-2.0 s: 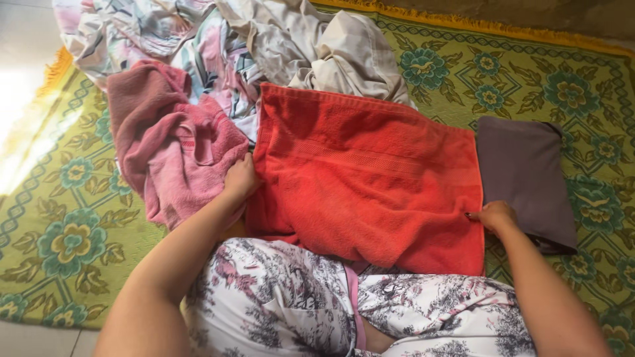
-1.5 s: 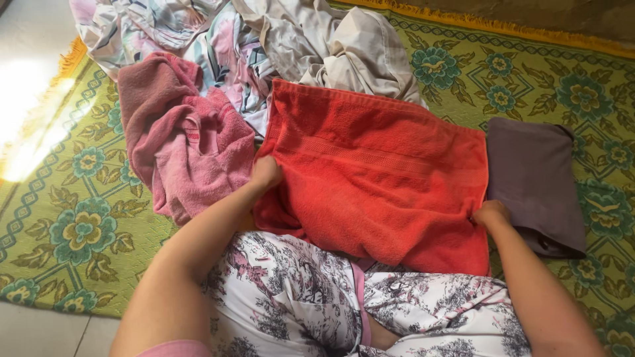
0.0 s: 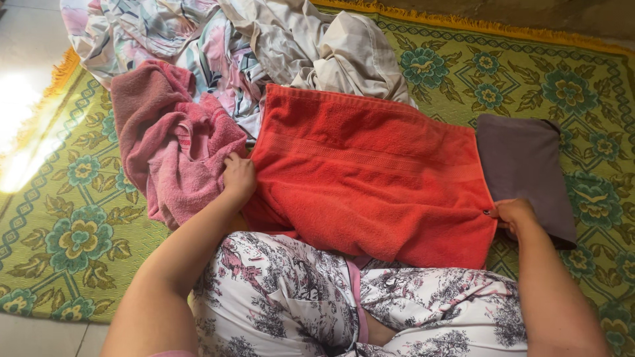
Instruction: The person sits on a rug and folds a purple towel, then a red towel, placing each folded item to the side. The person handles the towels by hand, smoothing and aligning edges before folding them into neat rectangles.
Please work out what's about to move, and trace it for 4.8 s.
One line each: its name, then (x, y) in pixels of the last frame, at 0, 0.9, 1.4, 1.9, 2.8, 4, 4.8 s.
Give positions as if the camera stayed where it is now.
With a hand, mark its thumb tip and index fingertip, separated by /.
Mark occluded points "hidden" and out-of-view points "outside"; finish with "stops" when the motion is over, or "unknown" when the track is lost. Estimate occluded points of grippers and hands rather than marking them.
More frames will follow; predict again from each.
red towel: (369, 178) (367, 181) (376, 165) (391, 149) (408, 152) (388, 149) (371, 194)
orange cloth: hidden hidden (260, 214) (260, 214) (260, 214) (260, 214) (232, 199)
left hand: (246, 170)/(242, 167) (237, 166)/(242, 165) (224, 114)/(228, 103) (204, 100)/(210, 87) (214, 136)/(219, 135) (212, 177)/(203, 162) (216, 211)/(221, 189)
right hand: (485, 210)/(484, 204) (496, 208)/(491, 205) (536, 202)/(527, 192) (611, 168)/(620, 154) outside (573, 200)/(572, 186) (494, 252)/(483, 237)

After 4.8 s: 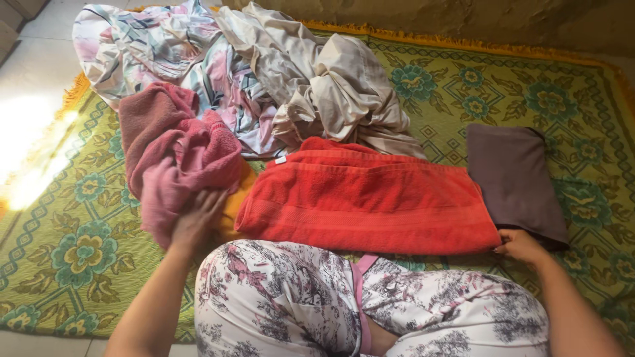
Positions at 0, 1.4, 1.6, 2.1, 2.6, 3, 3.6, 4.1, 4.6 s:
red towel: (367, 200) (349, 197) (358, 199) (364, 198) (343, 200) (343, 209) (343, 206) stops
beige sheet: (322, 84) (314, 53) (328, 37) (335, 65) stops
pink towel: (179, 159) (158, 147) stops
orange cloth: (233, 203) (209, 164) stops
left hand: (216, 218)/(221, 197) (267, 216)/(272, 191) (267, 216)/(272, 192) (260, 192)/(251, 191) (234, 201)/(235, 176) (246, 177)/(241, 163) (249, 161)/(252, 151) (260, 180)/(257, 170) (248, 172)/(256, 159)
right hand: (488, 248)/(478, 235) (410, 72)/(417, 62) (416, 55)/(444, 21) (432, 162)/(439, 137) (448, 191)/(449, 173) (439, 197)/(433, 180) (457, 190)/(467, 185) (480, 197)/(490, 196) (471, 219)/(467, 208)

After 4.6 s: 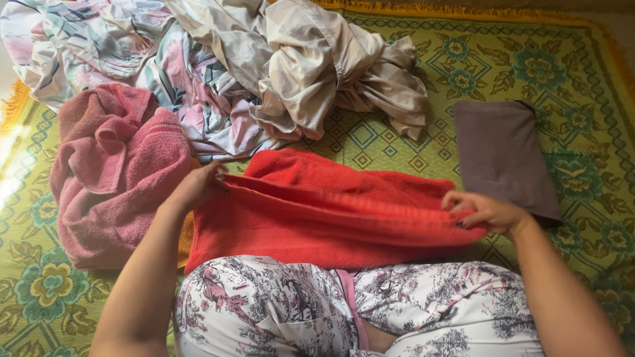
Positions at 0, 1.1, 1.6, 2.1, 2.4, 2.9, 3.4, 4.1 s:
red towel: (332, 213) (334, 212) (329, 213) (328, 206) (332, 207) (339, 207) (333, 196) (327, 195)
left hand: (221, 193)/(228, 178) (245, 169)/(245, 167) (230, 194)/(244, 176) (216, 161)/(222, 148) (225, 164)/(212, 154) (246, 169)/(244, 171) (203, 139)/(192, 136) (189, 123)/(183, 113)
right hand: (459, 223)/(454, 211) (453, 174)/(449, 174) (440, 170)/(445, 156) (450, 162)/(456, 151) (442, 178)/(443, 173) (443, 172)/(442, 176) (468, 138)/(470, 135) (448, 130)/(455, 113)

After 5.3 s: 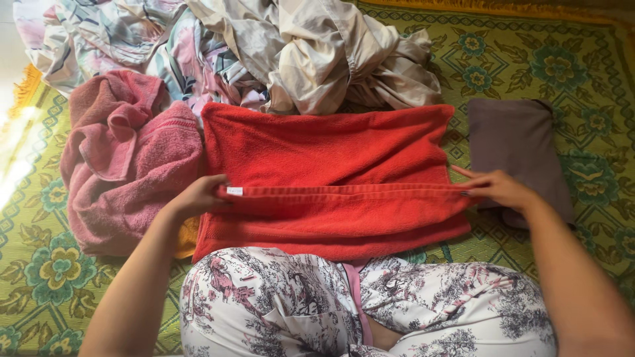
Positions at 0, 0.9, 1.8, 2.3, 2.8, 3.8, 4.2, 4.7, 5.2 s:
red towel: (332, 183) (335, 183) (334, 184) (332, 180) (346, 123) (364, 143) (358, 132) (351, 189) (344, 195)
left hand: (229, 206)/(226, 195) (217, 181)/(227, 190) (209, 242)/(212, 233) (198, 231)/(205, 224) (105, 114)/(118, 103) (115, 94)/(92, 84) (133, 54)/(121, 53) (189, 229)/(191, 222) (211, 262)/(214, 254)
right hand: (470, 198)/(459, 191) (466, 171)/(461, 170) (472, 209)/(461, 198) (474, 196)/(464, 188) (590, 95)/(603, 83) (609, 89)/(620, 79) (590, 76)/(604, 66) (541, 211)/(528, 187) (494, 237)/(483, 230)

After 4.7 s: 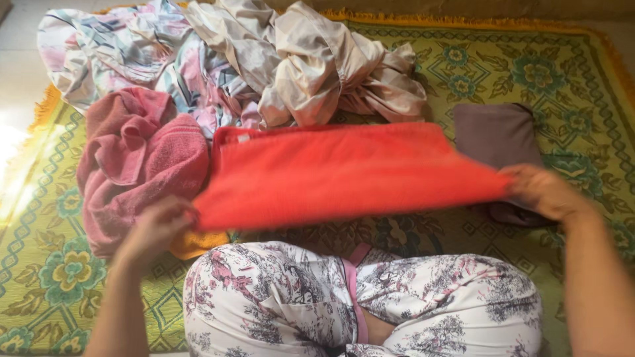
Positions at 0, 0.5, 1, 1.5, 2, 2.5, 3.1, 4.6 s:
red towel: (342, 178) (338, 190) (338, 192) (338, 186) (332, 184) (334, 182) (340, 186) (341, 192)
left hand: (192, 217)/(195, 211) (213, 256)/(216, 250) (229, 222)/(223, 232) (248, 170)/(233, 172) (239, 160)/(237, 154) (230, 142)/(223, 138) (235, 173)/(222, 169) (213, 246)/(207, 247)
right hand: (521, 195)/(508, 175) (482, 226)/(471, 220) (458, 217)/(461, 214) (429, 146)/(450, 134) (438, 142)/(443, 135) (443, 136)/(449, 130) (430, 149)/(449, 130) (453, 215)/(449, 213)

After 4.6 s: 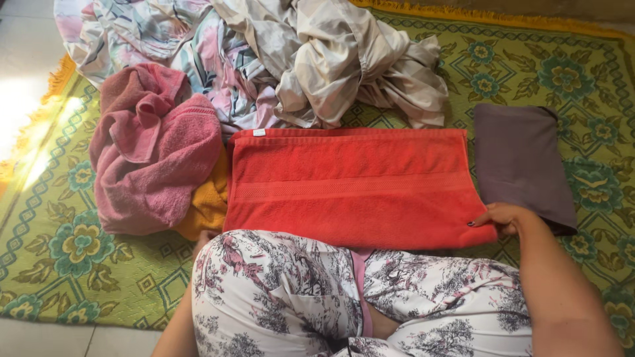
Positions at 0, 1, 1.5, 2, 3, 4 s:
red towel: (355, 188) (311, 177) (306, 177) (308, 178) (311, 183) (317, 182)
left hand: (221, 234)/(216, 234) (217, 229)/(225, 228) (209, 199)/(211, 205) (331, 133)/(323, 144) (299, 151)/(301, 138) (257, 168)/(262, 155)
right hand: (468, 221)/(463, 218) (319, 200)/(327, 166) (321, 181)/(322, 173) (316, 214)/(320, 178) (323, 208)/(326, 177) (378, 159)/(388, 144)

